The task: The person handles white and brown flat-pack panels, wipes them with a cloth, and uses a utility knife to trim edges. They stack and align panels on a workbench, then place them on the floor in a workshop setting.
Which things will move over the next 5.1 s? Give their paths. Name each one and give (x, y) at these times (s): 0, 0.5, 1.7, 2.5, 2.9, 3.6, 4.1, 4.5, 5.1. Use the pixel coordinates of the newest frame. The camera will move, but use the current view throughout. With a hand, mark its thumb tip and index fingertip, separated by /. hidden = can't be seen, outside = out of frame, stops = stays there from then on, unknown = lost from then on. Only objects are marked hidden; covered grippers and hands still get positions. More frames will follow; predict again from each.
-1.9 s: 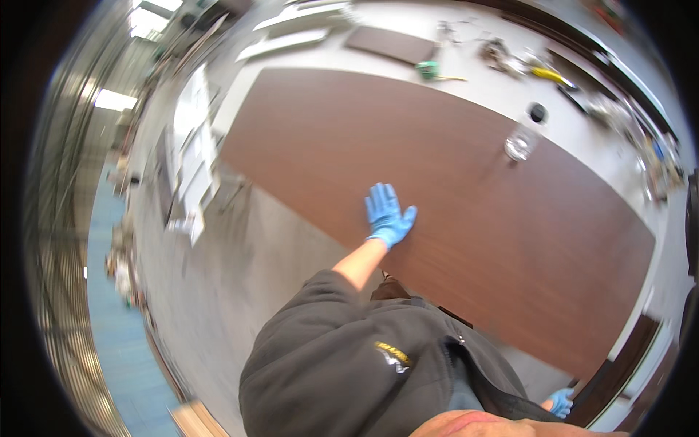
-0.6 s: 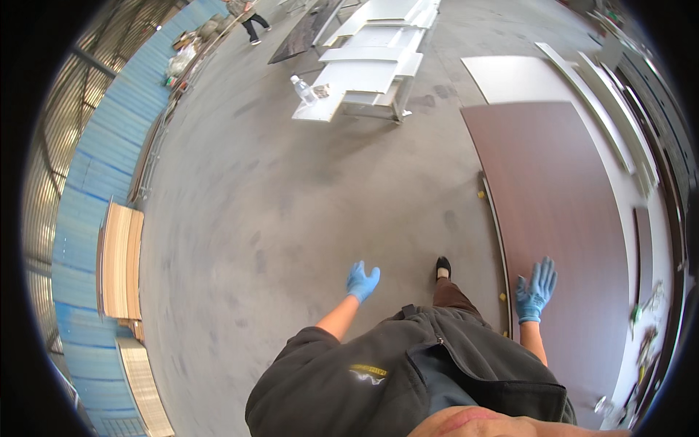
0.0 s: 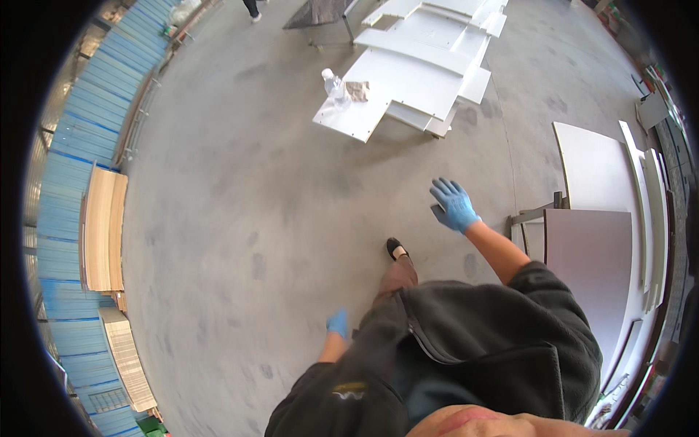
beige wiping cloth: (357, 91) (357, 91) (379, 111) (482, 285) (527, 382) outside outside outside outside
left hand: (342, 304)/(336, 312) (319, 179)/(303, 182) (341, 117)/(331, 109) (487, 268)/(489, 275) (527, 373)/(524, 373) outside/(522, 433) (540, 436)/(551, 427) outside outside
right hand: (434, 204)/(432, 186) (377, 124)/(374, 114) (388, 122)/(387, 121) (478, 311)/(479, 291) (509, 395)/(521, 366) outside outside outside outside

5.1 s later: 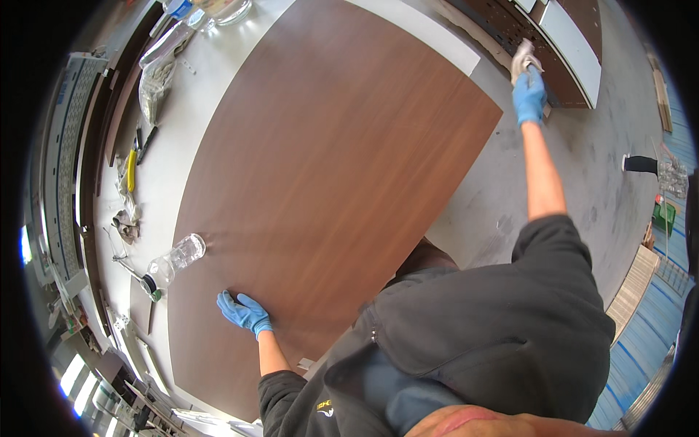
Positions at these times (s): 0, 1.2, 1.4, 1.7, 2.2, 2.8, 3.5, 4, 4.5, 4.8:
beige wiping cloth: (524, 60) (276, 128) (283, 125) (281, 126) (281, 125) (286, 132) (271, 262) hidden hidden hidden
yellow utility knife: (132, 167) (132, 167) (132, 167) (135, 159) (147, 179) (115, 279) (338, 349) (330, 355) stops
left hand: (240, 294)/(225, 292) (132, 229)/(124, 223) (139, 187)/(128, 177) (135, 180)/(130, 175) (156, 188)/(145, 197) (127, 289)/(135, 270) (343, 359)/(342, 351) (314, 361)/(304, 358) stops
right hand: (523, 71)/(525, 65) (278, 153)/(272, 128) (286, 150)/(281, 127) (284, 151)/(280, 126) (285, 148)/(279, 125) (277, 146)/(272, 124) (329, 352)/(327, 343) (330, 359)/(336, 350) stops

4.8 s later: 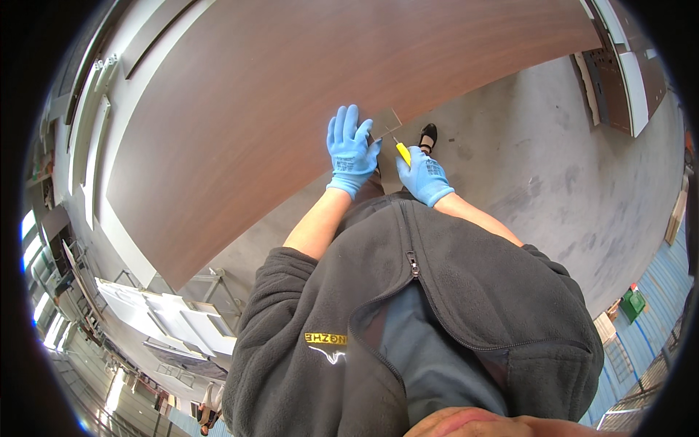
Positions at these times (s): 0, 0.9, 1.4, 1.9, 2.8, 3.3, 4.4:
yellow utility knife: (403, 153) (401, 147) (399, 142) (400, 145) (426, 171) (395, 123) (386, 158)
left hand: (376, 141)/(371, 122) (377, 143)/(371, 123) (376, 142)/(371, 124) (376, 141)/(371, 125) (371, 129)/(371, 121) (344, 124)/(333, 99) (367, 129)/(390, 119)
right hand: (398, 158)/(408, 156) (401, 157)/(409, 155) (400, 153)/(408, 156) (402, 157)/(408, 161) (419, 175)/(425, 163) (403, 128)/(403, 107) (382, 169)/(391, 168)

